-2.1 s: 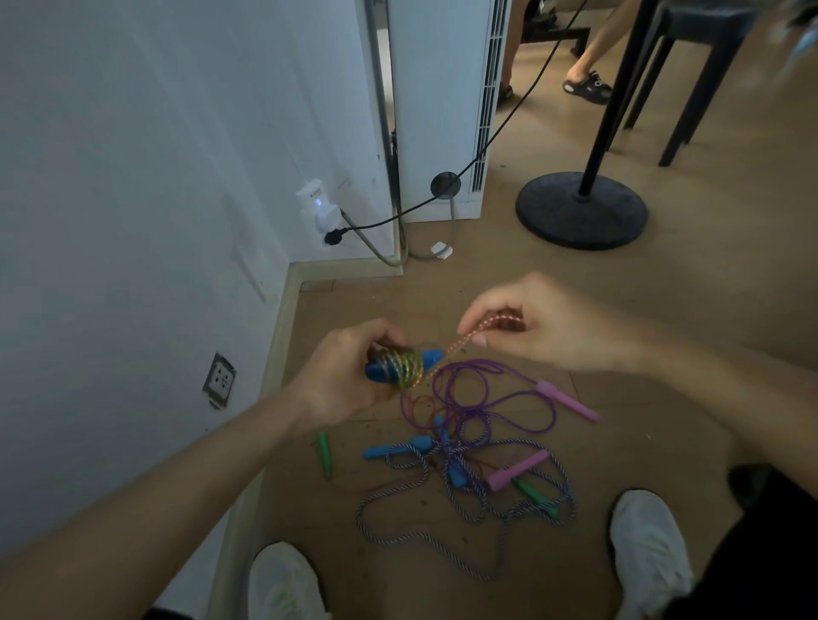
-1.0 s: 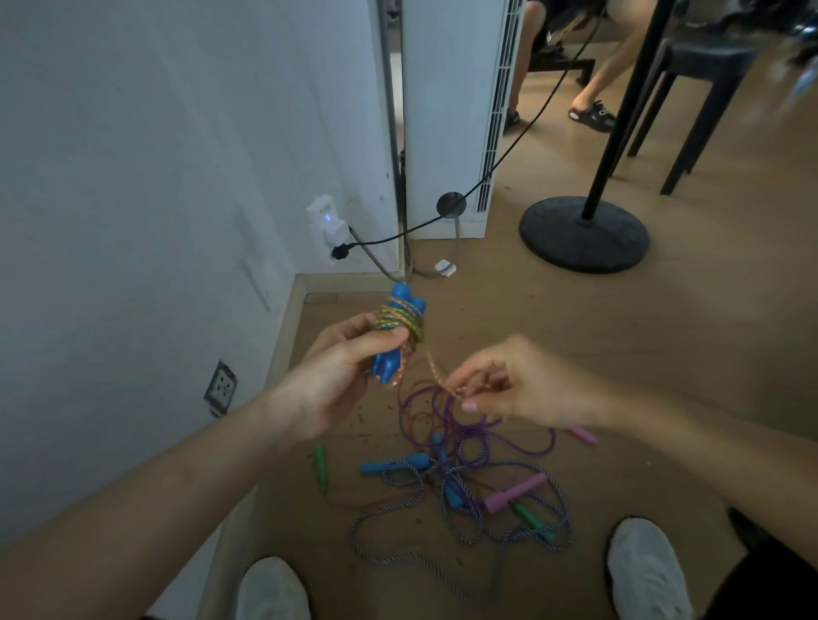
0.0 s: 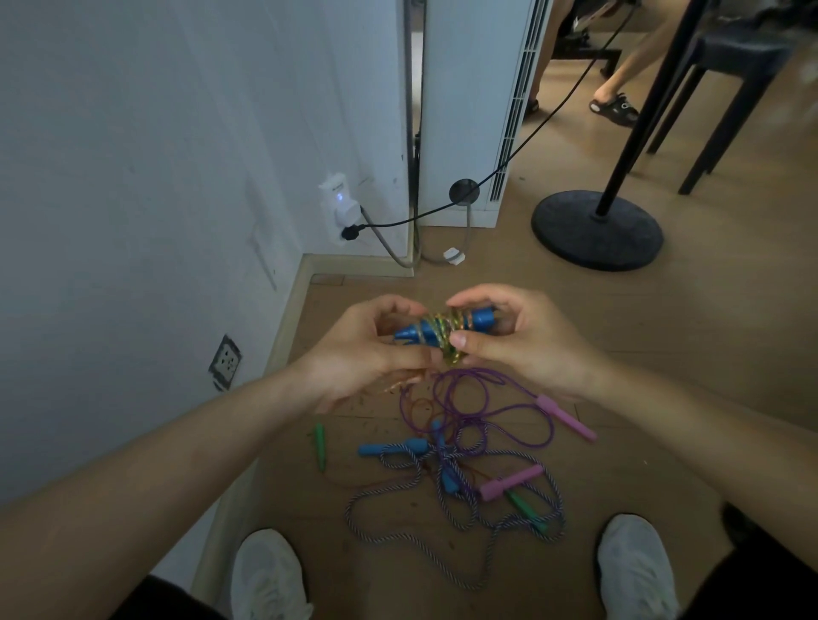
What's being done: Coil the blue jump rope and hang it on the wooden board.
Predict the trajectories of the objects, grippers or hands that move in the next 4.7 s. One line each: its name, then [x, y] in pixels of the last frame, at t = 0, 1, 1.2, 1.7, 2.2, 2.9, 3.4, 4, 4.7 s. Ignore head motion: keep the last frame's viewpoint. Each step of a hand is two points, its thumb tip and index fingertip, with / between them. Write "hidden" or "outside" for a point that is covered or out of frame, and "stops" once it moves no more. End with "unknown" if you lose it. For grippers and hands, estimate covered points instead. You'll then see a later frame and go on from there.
blue-handled jump rope with yellow-orange cord: [446, 331] [480, 335] [479, 335] [478, 346] [473, 342] [473, 341] [478, 346] [482, 334] [412, 359]
left hand: [437, 368]/[429, 321] [431, 335]/[431, 300] [422, 312]/[427, 297] [421, 298]/[417, 304] [415, 325]/[423, 310] [428, 344]/[439, 307] [418, 329]/[427, 325] [413, 312]/[407, 292] [399, 294]/[399, 298]
right hand: [455, 344]/[448, 311] [459, 323]/[453, 308] [459, 325]/[451, 312] [455, 326]/[445, 318] [459, 324]/[440, 309] [445, 345]/[436, 328] [451, 343]/[443, 330] [461, 335]/[462, 317] [435, 342]/[430, 310]

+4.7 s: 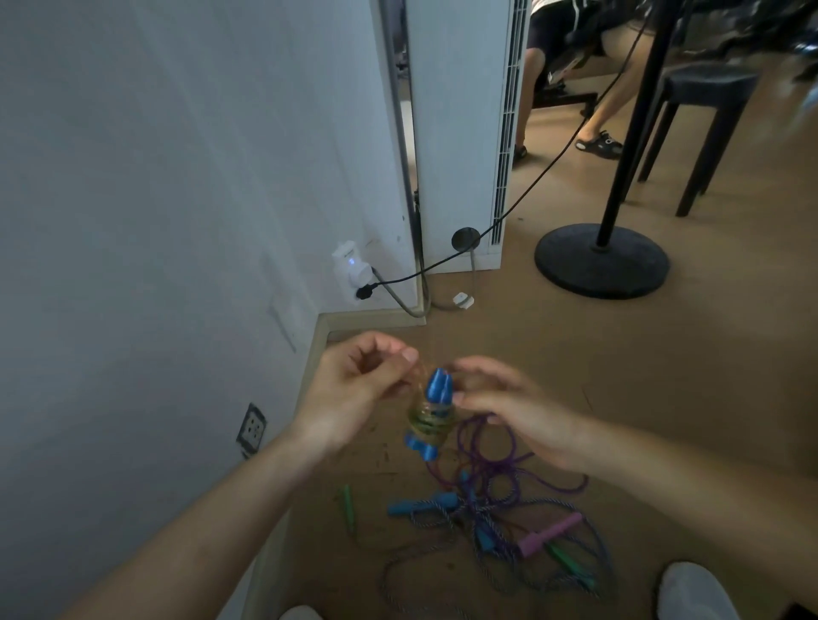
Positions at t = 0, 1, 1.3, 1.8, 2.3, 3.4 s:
blue-handled jump rope with yellow-orange cord: [431, 417] [171, 212] outside hidden hidden hidden
left hand: [411, 357]/[412, 360] [39, 97]/[56, 93] unknown
right hand: [451, 398]/[443, 367] [128, 74]/[101, 67] unknown

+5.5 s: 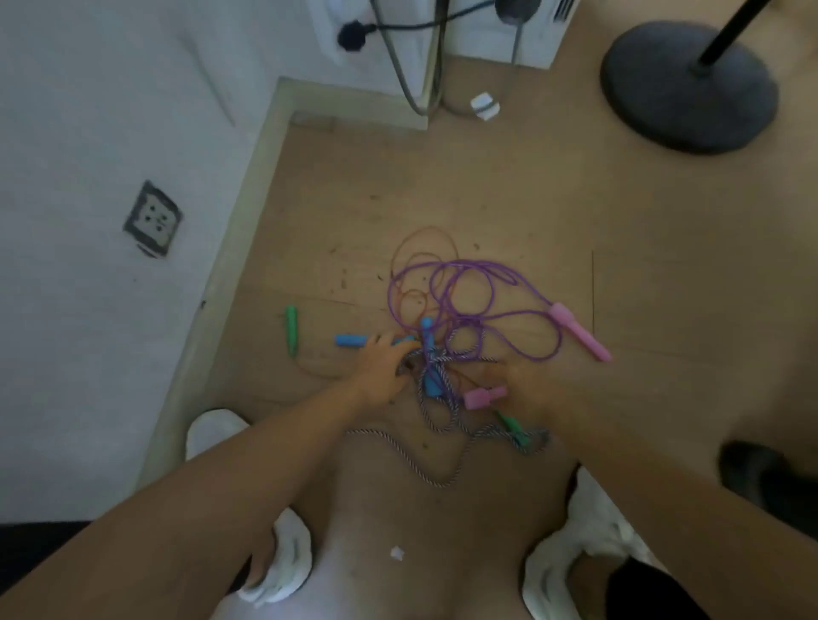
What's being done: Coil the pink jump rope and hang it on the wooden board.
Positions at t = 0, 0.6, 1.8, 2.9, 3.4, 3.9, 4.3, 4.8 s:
pink-handled jump rope with purple cord: [476, 309] [483, 299] [520, 281] outside [499, 138] [528, 158] [573, 139] [528, 172]
left hand: [407, 379]/[416, 346] [390, 350]/[378, 339] [522, 313]/[524, 300] [530, 77]/[513, 115] outside [346, 43]/[341, 63] [477, 99]/[507, 82] [512, 25]/[558, 0]
right hand: [486, 405]/[475, 374] [531, 373]/[531, 365] [566, 304]/[571, 301] unknown

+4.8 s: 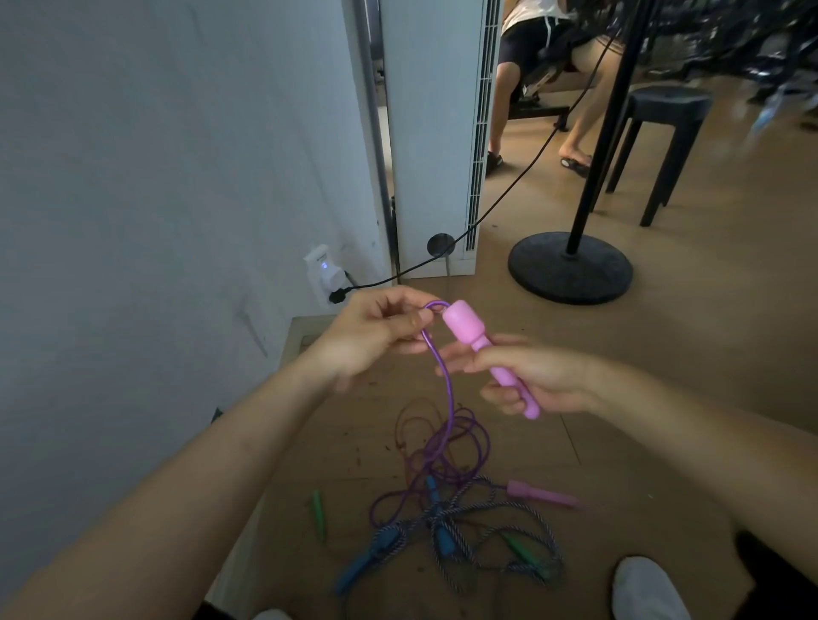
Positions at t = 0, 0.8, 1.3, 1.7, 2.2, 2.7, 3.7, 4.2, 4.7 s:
pink-handled jump rope with purple cord: [460, 358] [448, 385] [441, 383] [420, 344] [433, 364] [433, 354] [454, 320] [459, 371] [465, 311]
left hand: [429, 317]/[441, 310] [437, 405]/[451, 365] [418, 374]/[426, 367] [369, 329]/[377, 319] [396, 357]/[406, 344] [406, 354]/[416, 338] [441, 387]/[444, 387] [407, 357]/[409, 356] [385, 367]/[383, 367]
right hand: [462, 371]/[440, 361] [447, 417]/[458, 422] [453, 404]/[452, 405] [482, 385]/[479, 391] [464, 392]/[448, 363] [464, 359]/[448, 377] [492, 336]/[481, 345] [501, 368]/[487, 369] [510, 348]/[494, 346]

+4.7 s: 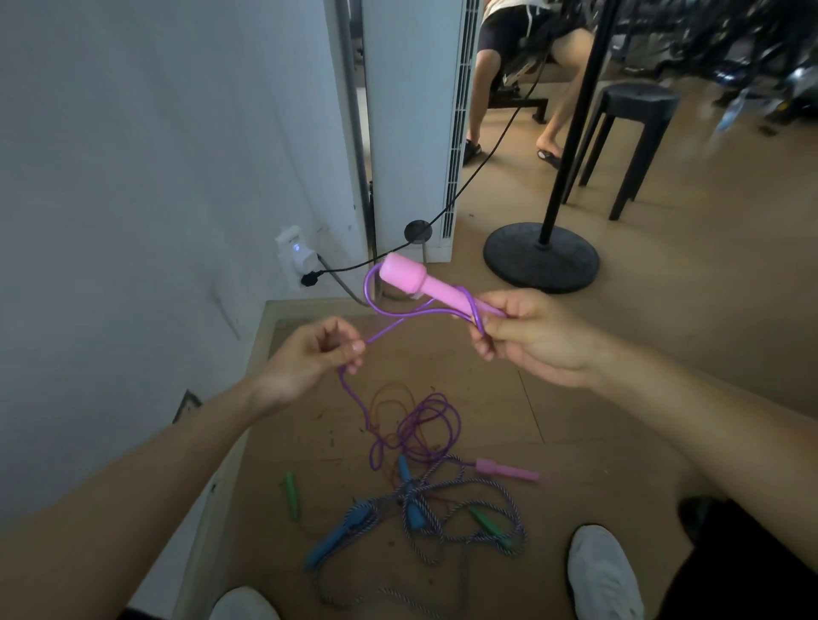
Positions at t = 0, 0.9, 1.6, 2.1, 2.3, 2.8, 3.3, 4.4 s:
pink-handled jump rope with purple cord: [435, 294] [426, 358] [437, 352] [443, 290] [440, 320] [442, 358] [433, 318] [367, 326]
left hand: [357, 349]/[355, 348] [369, 329]/[375, 318] [406, 347]/[406, 353] [392, 363]/[410, 339] [430, 392]/[426, 395] [405, 359]/[425, 350] [387, 318]/[380, 280] [362, 352]/[352, 318]
right hand: [477, 330]/[462, 327] [471, 380]/[458, 379] [481, 350]/[460, 349] [488, 322]/[465, 306] [478, 330]/[463, 325] [494, 369]/[457, 361] [475, 335]/[451, 327] [422, 400]/[426, 395]

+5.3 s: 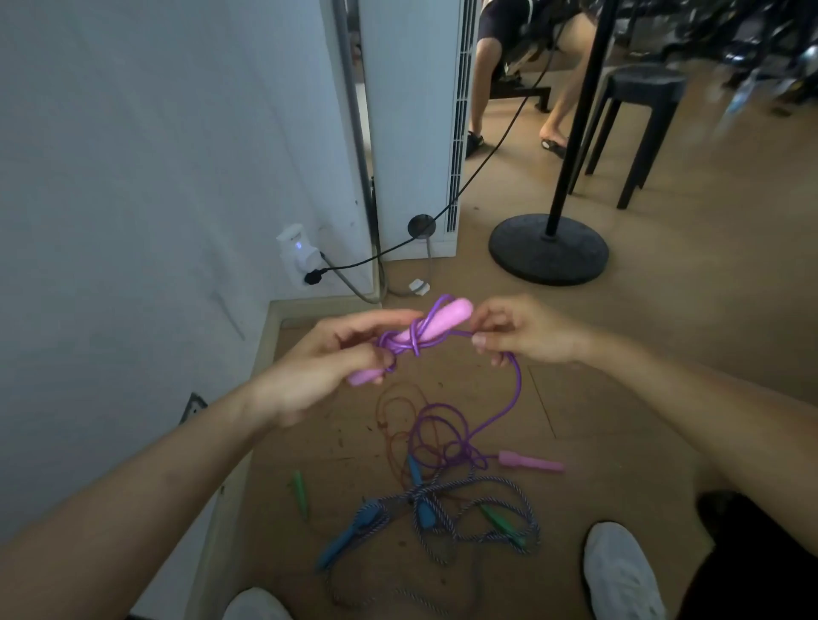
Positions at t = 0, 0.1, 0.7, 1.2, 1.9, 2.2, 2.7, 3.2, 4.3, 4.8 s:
pink-handled jump rope with purple cord: [413, 336] [400, 318] [362, 350] [440, 420] [354, 287] [402, 362] [414, 329] [405, 337] [376, 327] [396, 318]
left hand: [389, 364]/[419, 316] [381, 341]/[399, 302] [355, 354]/[357, 340] [422, 430]/[438, 399] [338, 299]/[330, 283] [385, 375]/[392, 348] [398, 358]/[404, 324] [398, 353]/[394, 327] [369, 331]/[366, 316] [376, 339]/[385, 314]
right hand: [476, 341]/[474, 335] [473, 351]/[476, 348] [453, 428]/[447, 419] [463, 334]/[469, 324] [432, 411]/[433, 409] [440, 357]/[434, 360] [466, 319]/[466, 315] [423, 395]/[420, 399] [437, 397]/[433, 397] [457, 344]/[462, 347]

